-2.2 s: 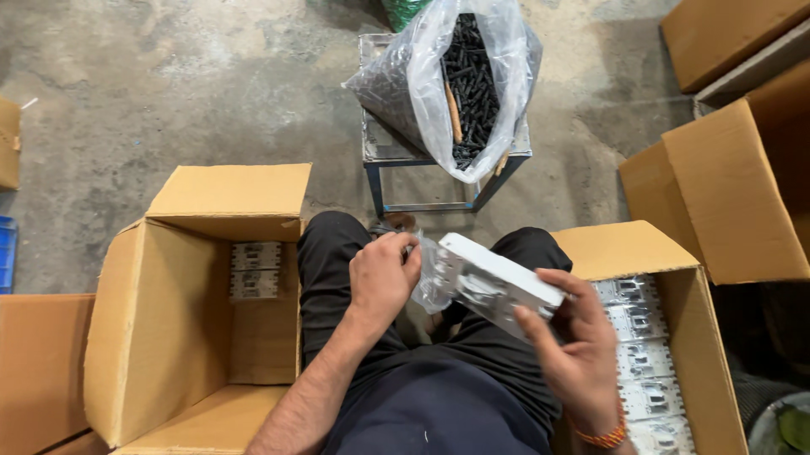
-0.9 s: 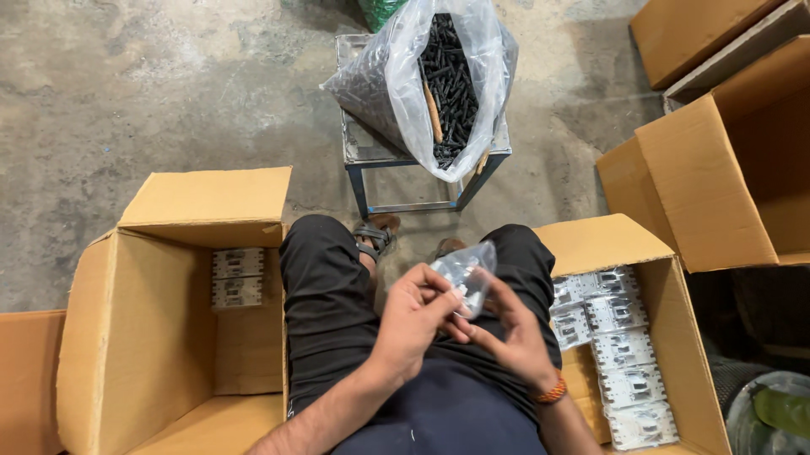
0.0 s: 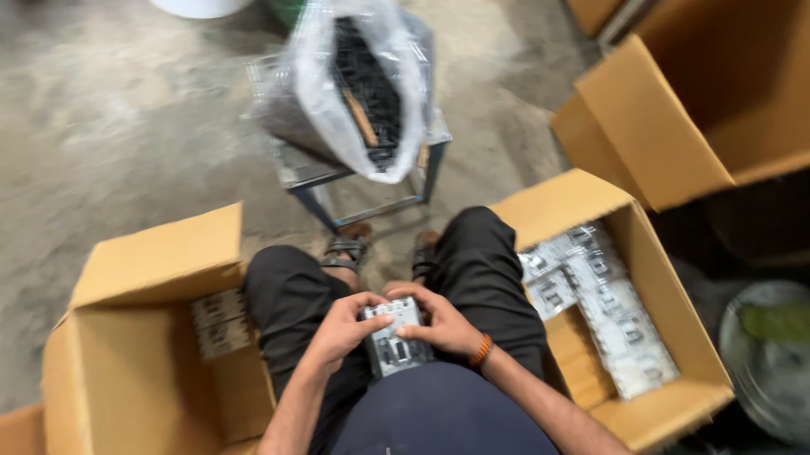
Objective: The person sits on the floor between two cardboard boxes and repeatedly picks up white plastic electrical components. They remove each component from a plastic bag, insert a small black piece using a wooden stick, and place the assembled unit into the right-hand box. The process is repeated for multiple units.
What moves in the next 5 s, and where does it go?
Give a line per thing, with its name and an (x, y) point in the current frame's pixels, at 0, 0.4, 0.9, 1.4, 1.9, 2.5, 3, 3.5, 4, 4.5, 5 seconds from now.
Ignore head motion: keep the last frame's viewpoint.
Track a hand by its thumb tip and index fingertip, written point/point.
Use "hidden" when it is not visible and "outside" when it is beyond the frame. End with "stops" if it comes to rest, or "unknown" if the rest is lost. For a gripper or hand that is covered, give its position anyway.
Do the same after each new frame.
white plastic breaker housing: (396, 336) (423, 314) (603, 302) (554, 313) hidden hidden hidden hidden (552, 338) stops
white plastic breaker housing: (224, 337) (224, 337) (224, 337) (224, 337) (224, 337) (224, 337) (219, 327) (252, 295) (379, 365) (371, 327) (373, 320)
small clear plastic bag: (396, 332) (422, 308) (598, 302) (554, 313) hidden hidden hidden hidden (552, 338) stops
small clear plastic bag: (224, 337) (224, 337) (224, 337) (224, 337) (224, 337) (224, 337) (219, 327) (252, 295) (379, 366) (383, 321) (391, 310)
left hand: (389, 320)/(389, 311) (400, 283)/(388, 272) (409, 281)/(396, 264) (385, 301)/(382, 289) (256, 305)/(250, 299) (232, 325)/(244, 325) (226, 310)/(226, 321) (292, 325)/(280, 300) (375, 360)/(369, 325) (354, 320)/(352, 303) (355, 310)/(355, 300)
right hand: (401, 332)/(395, 296) (421, 291)/(418, 273) (640, 283)/(632, 273) (578, 305)/(565, 301) (548, 299)/(556, 320) (490, 270)/(503, 283) (498, 257)/(508, 263) (382, 299)/(366, 285) (392, 344)/(396, 330) (447, 306)/(452, 287) (441, 304)/(432, 284)

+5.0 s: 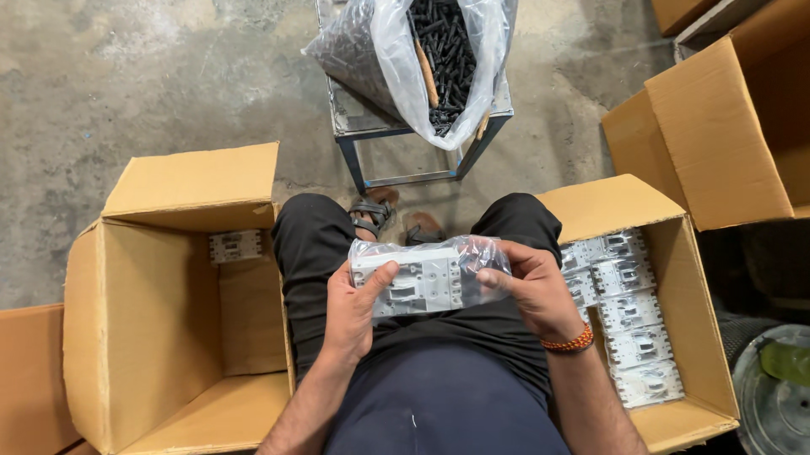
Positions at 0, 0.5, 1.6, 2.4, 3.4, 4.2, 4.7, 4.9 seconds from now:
white plastic breaker housing: (408, 281) (413, 284) (411, 282) (412, 282) (447, 284) (388, 296) (361, 274) (360, 273)
small clear plastic bag: (428, 274) (429, 278) (429, 277) (424, 279) (362, 262) (362, 355) (362, 340) (360, 339)
left hand: (390, 268)/(390, 259) (359, 254)/(385, 255) (366, 248)/(375, 241) (361, 248)/(374, 249) (290, 234)/(319, 230) (387, 327)/(402, 274) (363, 305)/(385, 266) (362, 304)/(383, 263)
right hand: (480, 276)/(470, 254) (479, 267)/(468, 253) (509, 258)/(500, 250) (477, 296)/(462, 278) (494, 287)/(481, 269) (430, 213)/(419, 196) (461, 94)/(458, 95) (462, 97)/(459, 99)

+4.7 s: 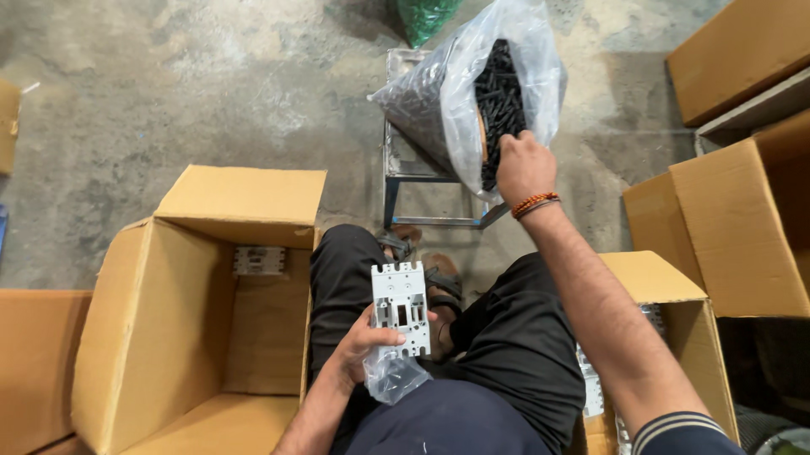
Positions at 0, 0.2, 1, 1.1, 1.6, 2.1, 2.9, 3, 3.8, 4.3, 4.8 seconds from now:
white plastic breaker housing: (401, 310) (400, 309) (401, 307) (400, 307) (417, 303) (431, 303) (430, 302) (427, 303) (387, 299) (396, 286) (399, 292)
small clear plastic bag: (395, 377) (393, 375) (397, 374) (397, 373) (425, 380) (440, 383) (438, 379) (434, 377) (389, 366) (400, 351) (407, 356)
wooden-handled pick tool: (482, 136) (482, 136) (482, 136) (482, 136) (482, 136) (482, 136) (482, 136) (482, 136) (474, 128) (469, 272) (447, 323)
small black plastic pin: hidden hidden (509, 146) (504, 146) (480, 300) (464, 322) (453, 323) (452, 319) hidden hidden hidden
left hand: (400, 341)/(422, 305) (399, 340)/(421, 301) (400, 340)/(419, 303) (399, 341)/(418, 302) (427, 345)/(438, 296) (445, 348)/(451, 296) (442, 344)/(446, 299) (435, 344)/(437, 298) (388, 333)/(408, 296) (399, 323)/(413, 281) (407, 327)/(417, 285)
right hand: (511, 152)/(507, 152) (512, 155)/(507, 156) (515, 146)/(511, 146) (518, 154)/(515, 149) (493, 305)/(484, 295) (478, 317)/(479, 313) (465, 332)/(464, 321) (462, 329)/(460, 318) (473, 136)/(479, 128) (482, 289)/(472, 272) (454, 330)/(453, 311)

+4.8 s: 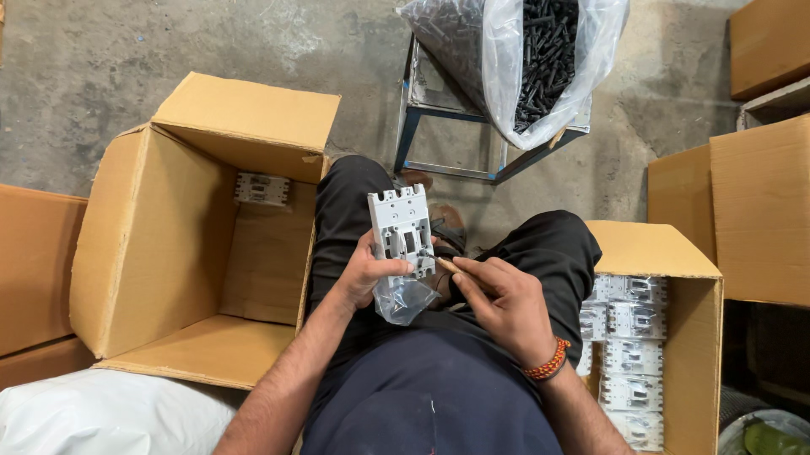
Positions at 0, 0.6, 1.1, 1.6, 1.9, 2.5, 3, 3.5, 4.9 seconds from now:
white plastic breaker housing: (402, 234) (415, 238) (421, 241) (426, 248) (421, 241) (426, 244) (418, 251) (446, 284) (480, 279)
small clear plastic bag: (404, 300) (416, 300) (421, 299) (428, 302) (427, 298) (424, 303) (412, 313) (409, 329) (440, 258)
wooden-handled pick tool: (453, 268) (459, 270) (467, 270) (477, 275) (497, 267) (496, 276) (561, 98) (569, 76) (569, 76)
left hand: (407, 270)/(422, 229) (419, 272)/(420, 241) (423, 274)/(426, 238) (427, 279)/(430, 232) (427, 275)/(426, 244) (427, 276)/(428, 237) (418, 284)/(419, 226) (428, 320)/(450, 232) (405, 202)/(426, 213)
right hand: (458, 278)/(459, 258) (459, 282)/(455, 262) (457, 271)/(450, 289) (463, 278)/(459, 294) (471, 286)/(473, 272) (471, 283)/(469, 283) (533, 128)/(556, 81) (468, 301)/(451, 253) (494, 301)/(476, 272)

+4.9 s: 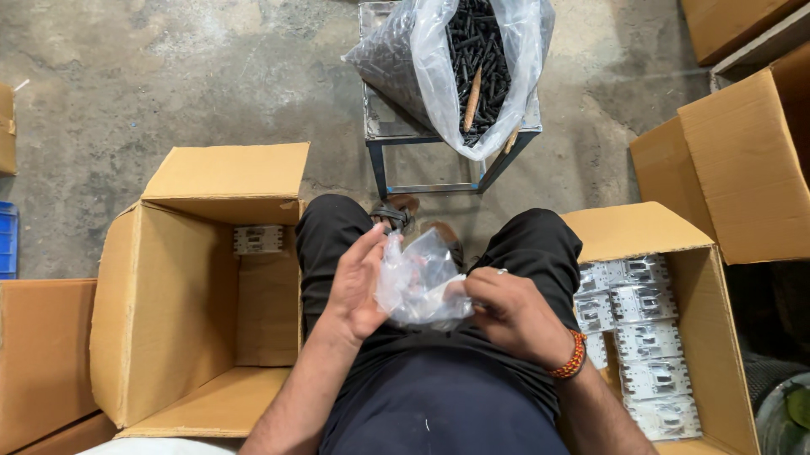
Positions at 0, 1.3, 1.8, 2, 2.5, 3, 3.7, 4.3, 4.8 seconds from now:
white plastic breaker housing: (458, 296) (483, 312) (487, 279) (481, 289) (484, 270) (485, 286) (456, 297) (629, 330) (596, 380)
small clear plastic bag: (418, 281) (446, 243) (447, 251) (437, 226) (475, 260) (486, 269) (456, 297) (621, 331) (596, 380)
left hand: (378, 233)/(401, 240) (425, 241)/(425, 226) (440, 240)/(435, 240) (449, 249)/(441, 252) (466, 259)/(464, 261) (487, 277)/(486, 273) (452, 309)/(445, 287) (387, 243)/(372, 226) (379, 245)/(376, 244)
right hand: (476, 315)/(452, 290) (490, 314)/(497, 277) (506, 312)/(517, 273) (500, 324)/(497, 280) (507, 293)/(521, 251) (503, 274)/(494, 260) (458, 262)/(450, 259) (680, 326)/(660, 323) (636, 377)/(619, 374)

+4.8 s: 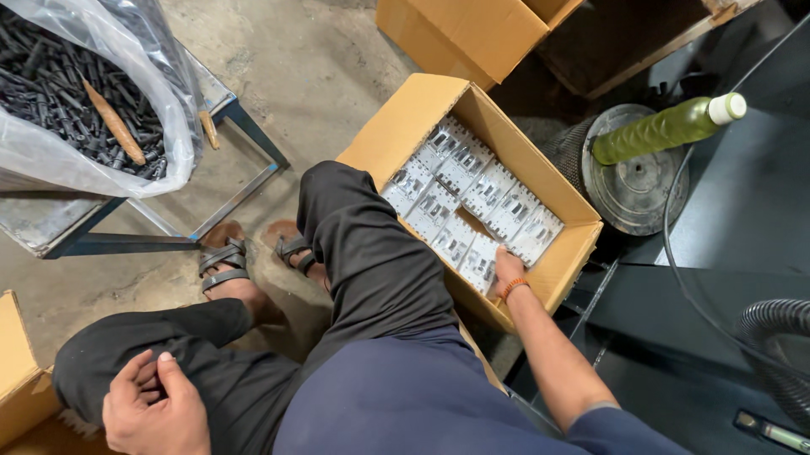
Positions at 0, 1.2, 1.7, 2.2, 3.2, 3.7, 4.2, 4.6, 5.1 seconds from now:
white plastic breaker housing: (481, 264) hidden hidden hidden (423, 359) stops
white plastic breaker housing: (78, 425) (78, 425) (73, 426) (46, 452) outside outside outside outside (198, 451)
small clear plastic bag: (481, 264) hidden hidden hidden (423, 359) stops
left hand: (165, 365)/(159, 369) (140, 409)/(154, 402) (109, 398)/(125, 393) (84, 449)/(98, 440) (204, 420)/(221, 386) (178, 414)/(191, 390) (183, 404)/(208, 386) (198, 403)/(212, 383) (179, 405)/(213, 387)

